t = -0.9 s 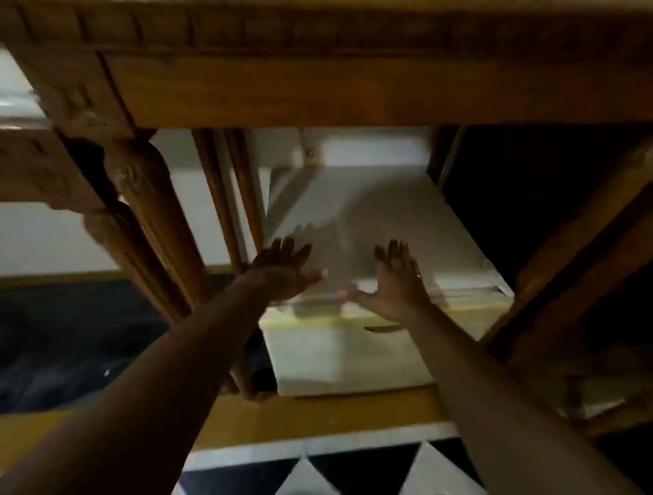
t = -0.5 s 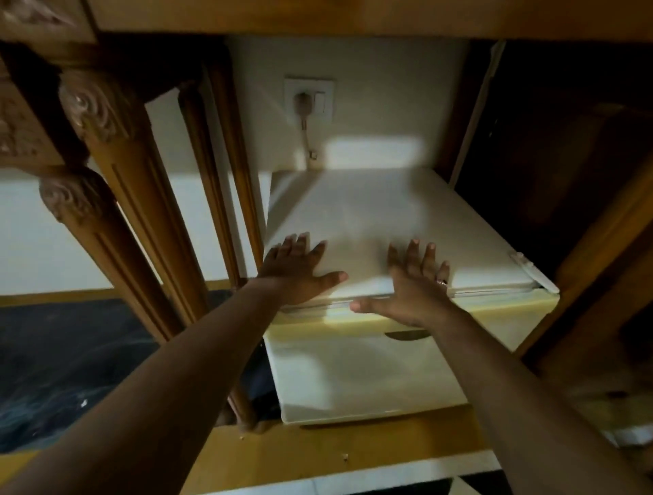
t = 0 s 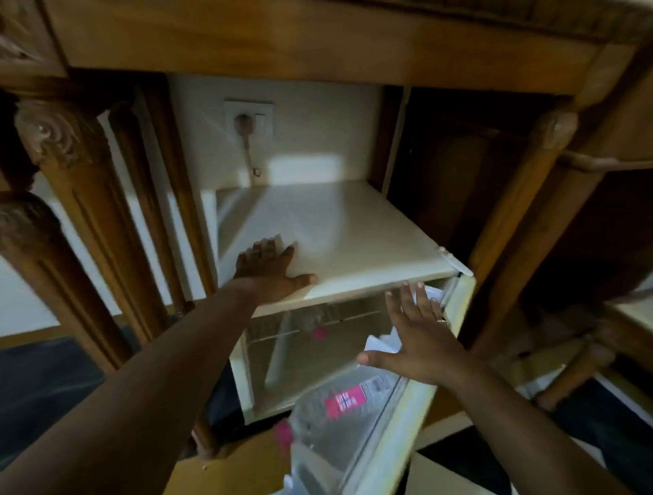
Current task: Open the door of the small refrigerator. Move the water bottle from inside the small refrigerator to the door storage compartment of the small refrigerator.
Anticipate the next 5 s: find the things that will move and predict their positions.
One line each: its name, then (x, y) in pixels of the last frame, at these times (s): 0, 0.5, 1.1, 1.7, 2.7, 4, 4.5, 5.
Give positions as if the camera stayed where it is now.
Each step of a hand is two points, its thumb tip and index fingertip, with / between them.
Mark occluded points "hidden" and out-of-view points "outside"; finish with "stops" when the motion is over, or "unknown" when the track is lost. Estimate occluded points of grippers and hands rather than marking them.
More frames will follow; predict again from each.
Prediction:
white mini fridge door: (393, 418) (504, 470) (544, 470) (542, 446) stops
clear water bottle with pink cap: (337, 406) (337, 406) (337, 406) (623, 483) (531, 341) (425, 385) stops
clear water bottle with pink cap: hidden hidden outside outside hidden (479, 484) outside (465, 421)
left hand: (314, 278)/(294, 240) (393, 288)/(374, 259) (410, 295)/(392, 259) (409, 297)/(389, 258) (410, 272)/(386, 246) (414, 270)/(382, 243) stops
right hand: (362, 358)/(388, 287) (507, 418)/(552, 363) (592, 441)/(649, 474) outside/(635, 441) (541, 281)/(565, 279) (486, 481)/(497, 465) outside (474, 434)/(487, 430)

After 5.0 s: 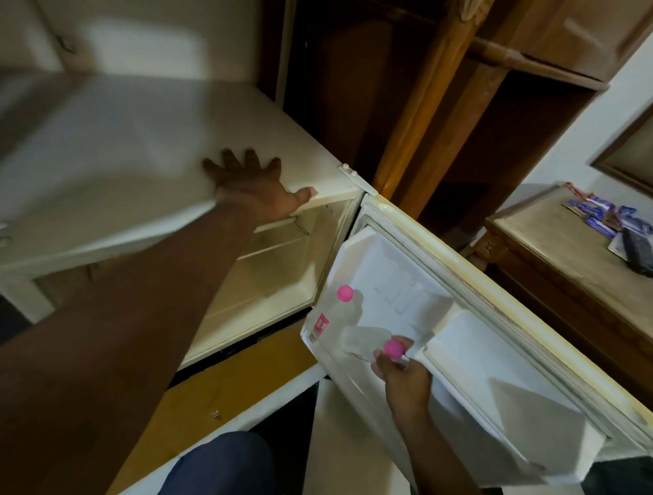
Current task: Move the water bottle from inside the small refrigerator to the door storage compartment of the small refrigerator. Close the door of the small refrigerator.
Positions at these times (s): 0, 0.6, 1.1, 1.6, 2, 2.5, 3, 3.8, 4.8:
white mini fridge door: (449, 362) (449, 362) (449, 362) (449, 362) (449, 362) (449, 362) (449, 362) (419, 351) (306, 351)
clear water bottle with pink cap: (367, 345) (347, 345) (346, 346) (346, 346) (346, 346) (346, 346) (346, 346) (346, 346) hidden
clear water bottle with pink cap: (218, 270) (218, 270) (218, 270) (208, 259) (288, 340) (356, 366) (369, 370) (375, 374) hidden
left hand: (312, 190)/(274, 157) (311, 190)/(275, 156) (298, 186)/(276, 155) (297, 184)/(276, 153) (296, 185)/(275, 152) (295, 184)/(275, 153) (296, 184)/(275, 152) (296, 183)/(275, 151) (215, 181)/(157, 162)
right hand: (376, 356)/(387, 349) (350, 322)/(358, 320) (254, 301)/(278, 276) (203, 274)/(209, 278) (312, 305)/(320, 297) (361, 343)/(363, 320) (381, 336)/(379, 325) (404, 268)/(429, 231) (359, 280)/(360, 241)

